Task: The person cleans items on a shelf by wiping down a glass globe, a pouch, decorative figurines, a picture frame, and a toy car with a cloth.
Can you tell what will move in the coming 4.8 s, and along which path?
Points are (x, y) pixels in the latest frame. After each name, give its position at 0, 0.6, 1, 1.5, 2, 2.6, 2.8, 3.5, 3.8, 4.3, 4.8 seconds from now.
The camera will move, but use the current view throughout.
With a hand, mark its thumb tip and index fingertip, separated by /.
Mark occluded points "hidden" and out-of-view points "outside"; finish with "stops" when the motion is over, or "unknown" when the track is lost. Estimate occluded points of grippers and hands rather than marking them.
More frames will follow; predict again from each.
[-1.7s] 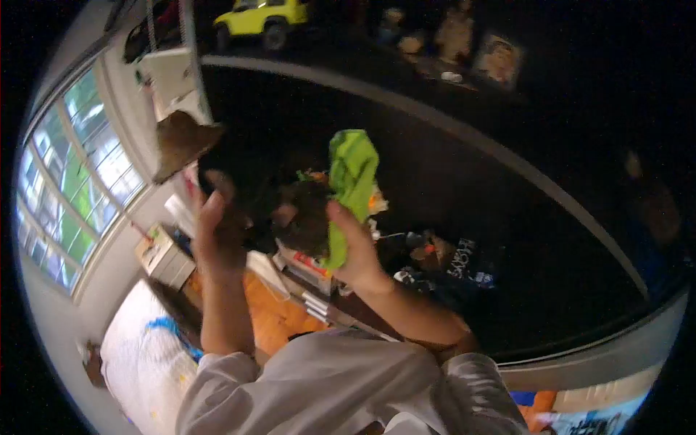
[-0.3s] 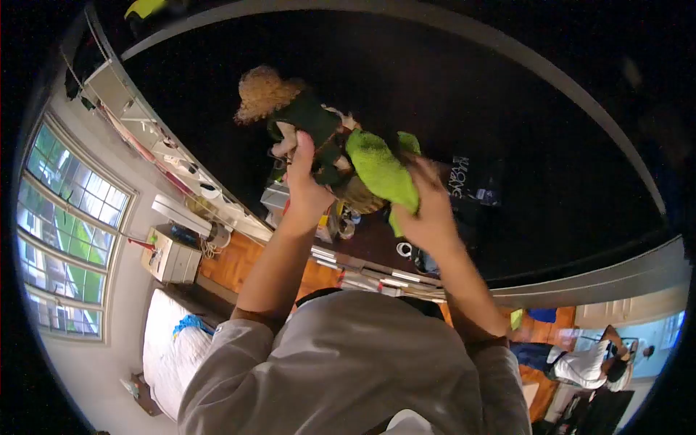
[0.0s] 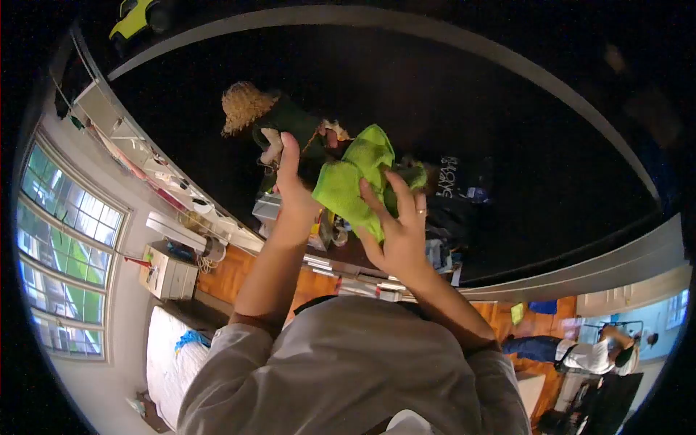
green-robed figurine with straw hat and round base: (299, 133) (339, 136) (349, 137) (348, 153) (337, 150) (353, 140) (341, 132) (332, 129) (338, 130) (360, 132) (363, 133)
lime green cloth: (357, 183) (388, 173) (421, 182) (374, 248) (430, 192) (419, 181) (388, 188) (383, 207) (414, 198) (414, 182) (418, 201)
left hand: (279, 136)/(320, 121) (325, 139)/(356, 129) (343, 127)/(371, 132) (350, 144)/(403, 143) (349, 152)/(358, 149) (370, 136)/(368, 137) (354, 127)/(360, 131) (348, 122)/(364, 132) (356, 119)/(364, 123) (379, 135)/(375, 136) (372, 139)/(384, 147)
right hand: (362, 226)/(368, 186) (403, 210)/(388, 171) (401, 209)/(411, 175) (414, 184)/(389, 174) (435, 184)/(429, 183) (415, 188)/(422, 183) (387, 221)/(391, 203) (389, 220)/(392, 199) (422, 190)/(423, 182) (389, 198)/(418, 154) (439, 188)/(433, 182)

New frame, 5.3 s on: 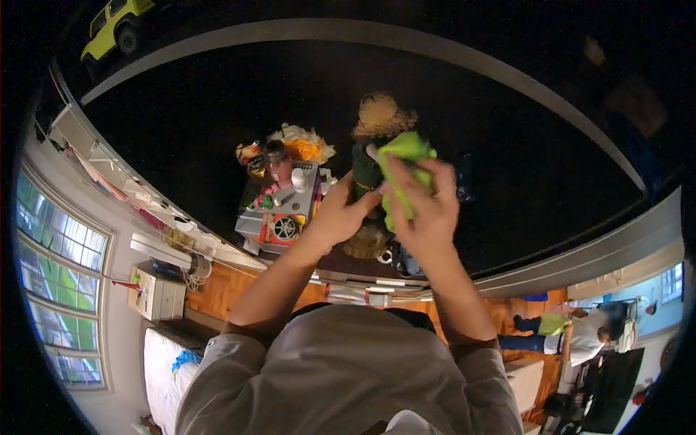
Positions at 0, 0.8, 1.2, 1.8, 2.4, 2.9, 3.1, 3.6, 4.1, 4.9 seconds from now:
green-robed figurine with straw hat and round base: (369, 172) (384, 195) (384, 199) (376, 230) (376, 224) (376, 230) (376, 234) (363, 221) (397, 215) (303, 101)
lime green cloth: (402, 169) (451, 149) (452, 182) (382, 191) (408, 146) (425, 158) (427, 147) (473, 153) (486, 202) (566, 55)
left hand: (378, 192)/(371, 175) (389, 222)/(368, 180) (388, 233)/(373, 187) (385, 255)/(384, 207) (371, 270)/(380, 242) (376, 259)/(376, 235) (371, 265)/(373, 236) (359, 257)/(370, 230) (385, 253)/(400, 230) (247, 137)/(389, 134)
right hand: (394, 196)/(397, 170) (467, 157)/(456, 139) (468, 161)/(458, 160) (393, 222)/(383, 189) (423, 115)/(397, 131) (391, 191)/(424, 141) (388, 181)/(441, 127) (466, 151)/(459, 90) (471, 217)/(456, 132) unknown

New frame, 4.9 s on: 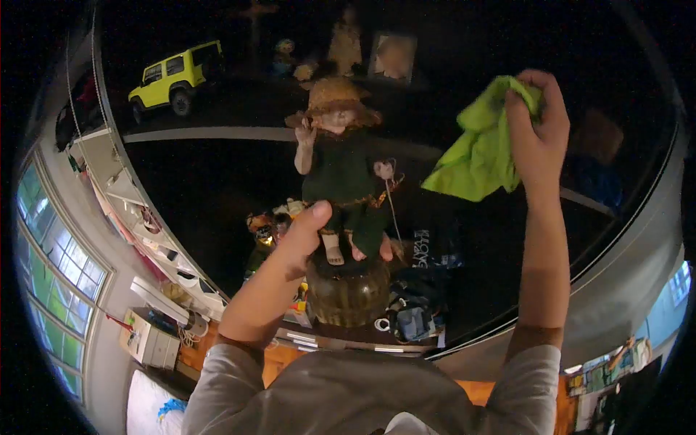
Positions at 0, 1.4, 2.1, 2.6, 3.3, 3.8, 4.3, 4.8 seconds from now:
green-robed figurine with straw hat and round base: (346, 190) (363, 170) (608, 63) (541, 59) (507, 59) (502, 48) stops
lime green cloth: (484, 141) (405, 83) (405, 83) (405, 83) (428, 92) (424, 83) (439, 65) (438, 84)
left hand: (316, 202)/(380, 205) (312, 198)/(387, 188) (518, 47)/(504, 62) (491, 67)/(459, 43) (404, 94)/(402, 70) (416, 78)/(411, 62) (355, 80)/(325, 77) (334, 72)/(314, 73)
right hand: (511, 95)/(518, 82) (406, 106)/(413, 26) (506, 135)/(521, 87) (508, 85)/(521, 75) (487, 86)/(500, 72) (465, 48)/(470, 34) (433, 38)/(440, 37) (431, 70)/(438, 71)

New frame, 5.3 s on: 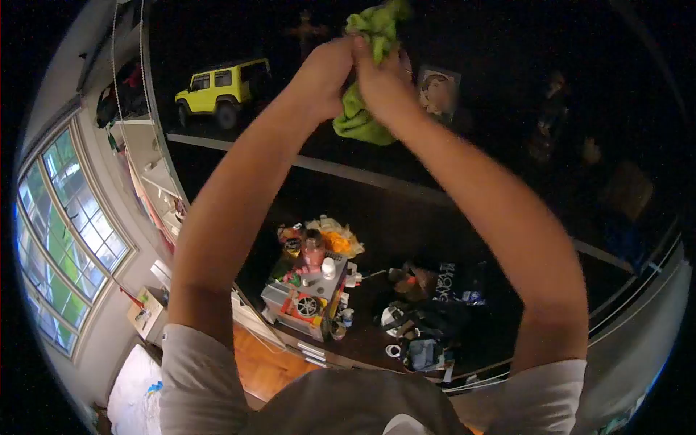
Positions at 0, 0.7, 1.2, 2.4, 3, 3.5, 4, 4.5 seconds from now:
lime green cloth: (367, 82) (369, 70) (377, 81) (294, 47) (342, 70) (361, 84) (366, 88) (384, 124)
red Eveready battery pack: (402, 63) (338, 67) (337, 51) (271, 17) outside (317, 12) (319, 31) (324, 21)
left hand: (368, 34)/(382, 41) (335, 51)/(354, 53) (321, 32)/(348, 34) (258, 21)/(284, 11) (310, 9)/(327, 18) (318, 11)/(349, 8) (293, 19)/(330, 11) (328, 39)/outside
right hand: (358, 39)/(380, 44) (364, 22)/(379, 36) (364, 16)/(367, 33) (332, 53)/(315, 29) (346, 35)/(350, 20) (334, 36)/(349, 12) (372, 24)/(371, 38) (376, 96)/(383, 98)

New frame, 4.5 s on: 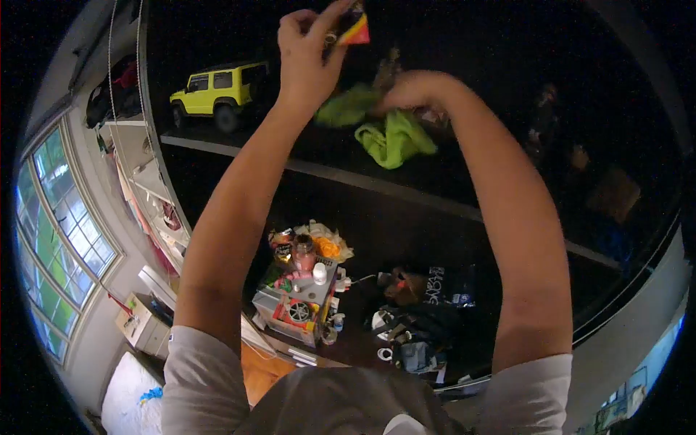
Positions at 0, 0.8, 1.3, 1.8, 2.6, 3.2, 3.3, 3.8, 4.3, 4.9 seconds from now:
lime green cloth: (386, 130) (394, 144) (394, 144) (400, 146) (462, 124) (439, 150) (438, 148) (458, 164) (452, 57) (454, 56)
red Eveready battery pack: (348, 27) (566, 142) (576, 200) hidden hidden (574, 186) stops
small framed portrait: (437, 97) (437, 97) (437, 97) (437, 97) (437, 97) (435, 102) (433, 103) (439, 72) hidden hidden
left hand: (336, 44)/(346, 3) (407, 91)/(439, 68) (415, 111)/(423, 93) (396, 154)/(396, 121) (421, 88)/(400, 48) (435, 95)/(438, 77) (437, 96)/(435, 82) (428, 59)/(428, 47) (444, 57)/(442, 58) (445, 65)/(446, 72)
right hand: (379, 103)/(385, 104) (564, 136)/(563, 132) (581, 209)/(585, 197) (547, 146)/(553, 138) (453, 126)/(453, 108) (432, 156)/(435, 148) (435, 151)/(437, 149) (445, 137)/(451, 141) (444, 80)/(452, 49) (451, 62)/(461, 52)

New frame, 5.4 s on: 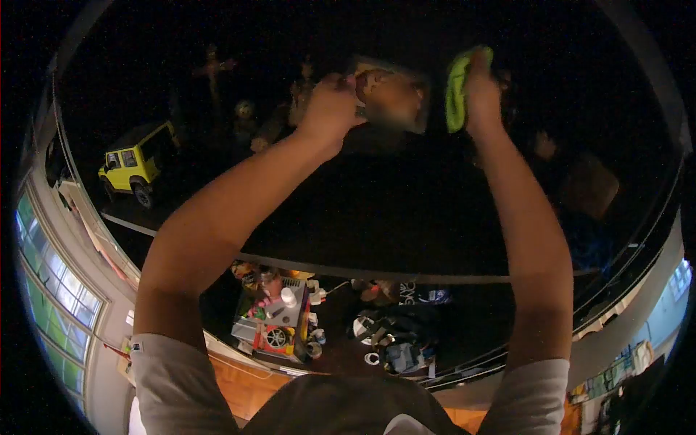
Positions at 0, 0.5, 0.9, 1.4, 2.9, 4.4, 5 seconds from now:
lime green cloth: (461, 89) (418, 100) (406, 73) (403, 104) (430, 159) hidden (374, 119)
small framed portrait: (389, 96) (387, 116) (367, 81) (371, 74) (263, 41) (244, 44) (235, 58)
left hand: (356, 76)/(360, 79) (383, 93)/(361, 71) (345, 73)/(341, 76) (345, 70)/(339, 67) (265, 47)/(265, 35) (250, 61)/(243, 49) (232, 57)/(245, 50)
right hand: (477, 52)/(451, 65) (412, 55)/(426, 80) (393, 78)/(405, 61) (401, 68)/(402, 73) (408, 140)/(412, 142) (348, 115)/(348, 116) (362, 107)/(356, 111)

